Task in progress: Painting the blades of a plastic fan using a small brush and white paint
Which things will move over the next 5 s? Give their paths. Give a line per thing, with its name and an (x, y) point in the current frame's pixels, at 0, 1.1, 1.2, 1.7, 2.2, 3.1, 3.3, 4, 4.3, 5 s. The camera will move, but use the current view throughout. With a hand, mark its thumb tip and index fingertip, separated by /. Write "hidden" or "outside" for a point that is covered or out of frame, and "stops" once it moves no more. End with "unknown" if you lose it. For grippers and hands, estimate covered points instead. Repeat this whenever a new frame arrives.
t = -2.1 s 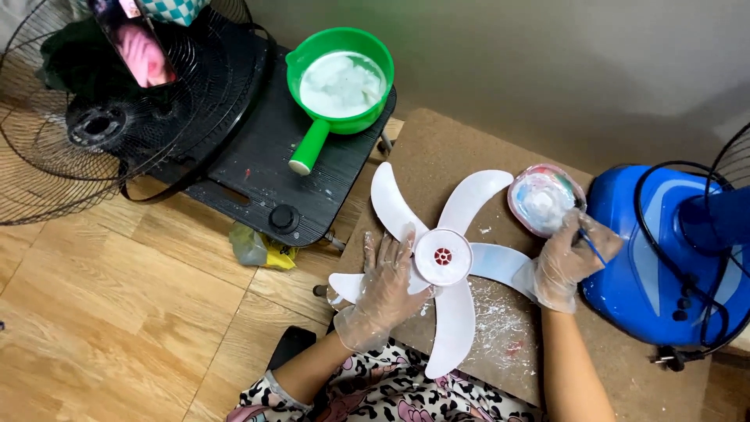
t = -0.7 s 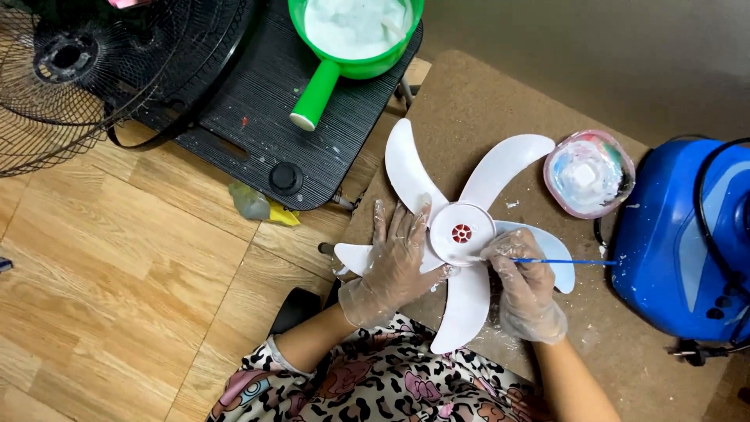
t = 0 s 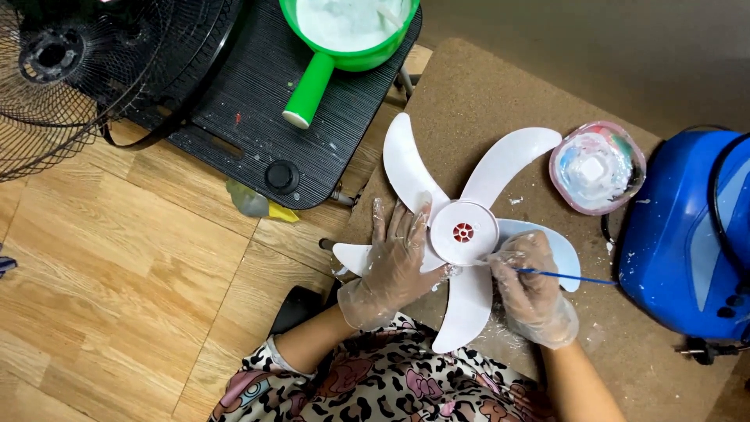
small blue paintbrush: (543, 273) (636, 227) (658, 210) (645, 219) (634, 227) (643, 245) (591, 281) (527, 303) (528, 303) (551, 301)
left hand: (447, 270)/(430, 199) (457, 284)/(421, 204) (458, 285)/(417, 204) (459, 285)/(406, 203) (450, 275)/(419, 204) (460, 272)/(424, 199) (455, 275)/(424, 198) stops
right hand: (496, 259)/(493, 260) (627, 203)/(641, 211) (649, 184)/(654, 188) (644, 193)/(644, 200) (625, 195)/(635, 202) (646, 224)/(640, 241) (571, 257)/(567, 265) (493, 283)/(506, 280) (494, 282)/(503, 277) (511, 267)/(514, 276)

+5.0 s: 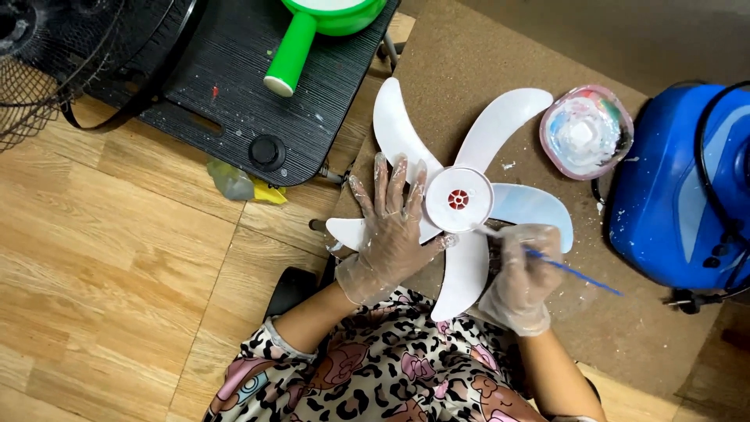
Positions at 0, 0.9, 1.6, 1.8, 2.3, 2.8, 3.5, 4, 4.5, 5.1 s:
small blue paintbrush: (548, 260) (507, 255) (533, 254) (502, 245) (506, 245) (514, 253) (524, 258) (527, 264) (615, 242) (599, 187)
right hand: (508, 230)/(511, 239) (485, 213)/(487, 213) (528, 220)/(534, 208) (485, 213)/(482, 203) (488, 223)/(481, 213) (493, 227)/(486, 216) (488, 230)/(493, 219) (506, 228)/(511, 229) (597, 207)/(600, 215) (587, 158)/(594, 167)

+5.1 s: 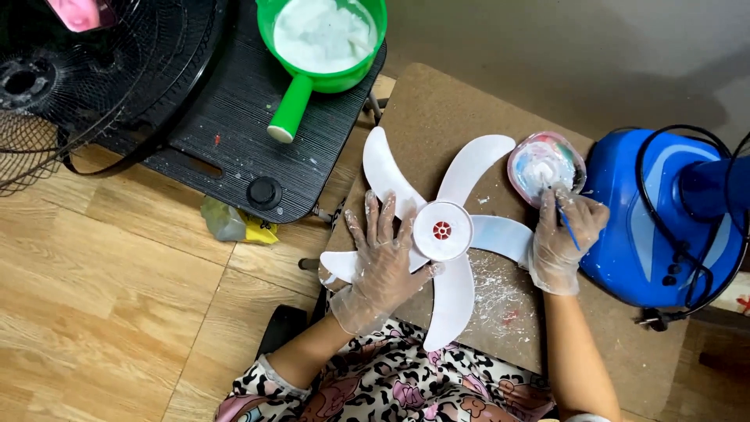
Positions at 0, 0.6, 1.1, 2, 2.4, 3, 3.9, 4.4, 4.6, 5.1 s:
small blue paintbrush: (561, 215) (565, 231) (553, 254) (517, 268) (525, 271) (512, 250) (496, 264) (497, 263) (498, 262) (502, 265)
left hand: (434, 270)/(412, 207) (438, 271)/(410, 205) (440, 276)/(411, 210) (437, 271)/(410, 208) (437, 272)/(412, 207) (441, 273)/(410, 208) stops
right hand: (548, 190)/(554, 197) (561, 211)/(558, 219) (545, 222)/(552, 215) (498, 240)/(500, 238) (497, 247)/(497, 247) (495, 242)/(485, 227) (479, 246)/(479, 234) (480, 245)/(481, 230) (481, 243)/(484, 230) (480, 238)/(483, 228)

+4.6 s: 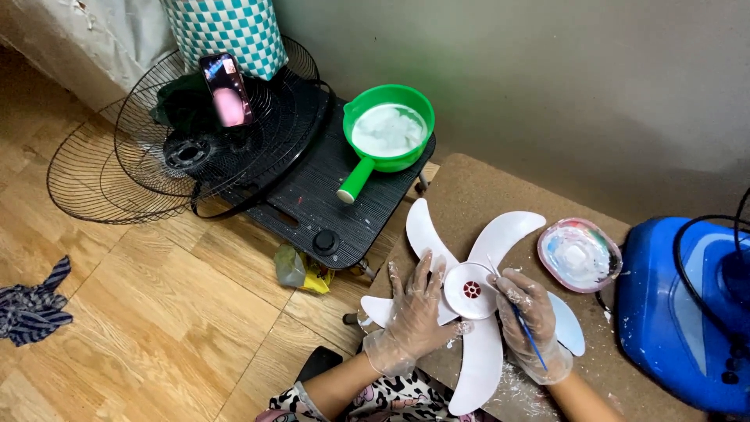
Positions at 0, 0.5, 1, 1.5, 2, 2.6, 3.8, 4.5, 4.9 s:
small blue paintbrush: (518, 314) (523, 318) (525, 295) (525, 298) (529, 299) (533, 299) (534, 310) (505, 318) (507, 319)
right hand: (503, 296)/(503, 282) (503, 292)/(504, 281) (509, 281)/(509, 264) (504, 277)/(505, 276) (501, 279)/(499, 276) (505, 278)/(506, 278) (502, 283)/(506, 287) (483, 304)/(484, 295) (477, 305)/(476, 298)

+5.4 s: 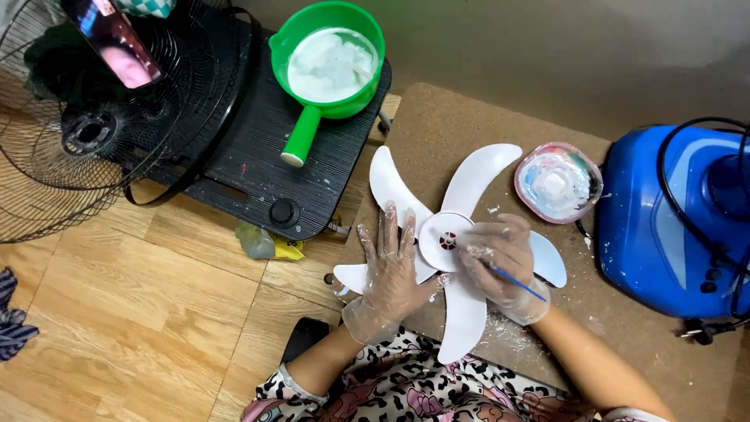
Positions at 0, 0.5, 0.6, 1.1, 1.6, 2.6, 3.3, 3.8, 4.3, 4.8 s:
small blue paintbrush: (492, 268) (482, 269) (485, 277) (501, 265) (495, 280) (583, 208) (565, 235) (498, 277) (484, 280) (500, 283)
right hand: (460, 257)/(462, 256) (451, 255)/(454, 252) (450, 264)/(452, 261) (472, 261)/(469, 255) (468, 268)/(464, 263) (577, 194)/(576, 202) (548, 214)/(545, 228) (465, 254)/(464, 245) (453, 265)/(457, 260) (477, 263)/(479, 259)

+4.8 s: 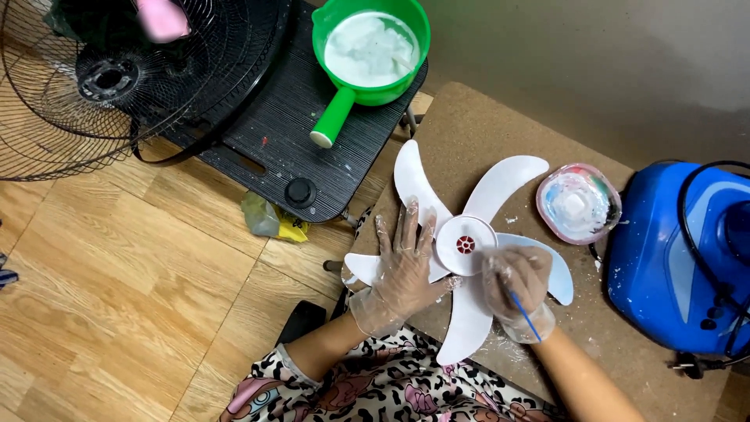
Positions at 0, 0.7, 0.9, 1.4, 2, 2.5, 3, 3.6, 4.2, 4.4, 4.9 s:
small blue paintbrush: (512, 294) (512, 284) (500, 290) (514, 284) (508, 300) (507, 285) (514, 287) (517, 287) (516, 285) (508, 278) (510, 275)
right hand: (492, 271)/(494, 268) (477, 265)/(477, 260) (472, 275)/(471, 269) (483, 271)/(482, 268) (474, 281)/(479, 279) (481, 263)/(485, 269) (487, 263)/(493, 275) (490, 263)/(490, 267) (488, 260)/(487, 261) (486, 258)/(484, 256) (490, 258)/(487, 252)

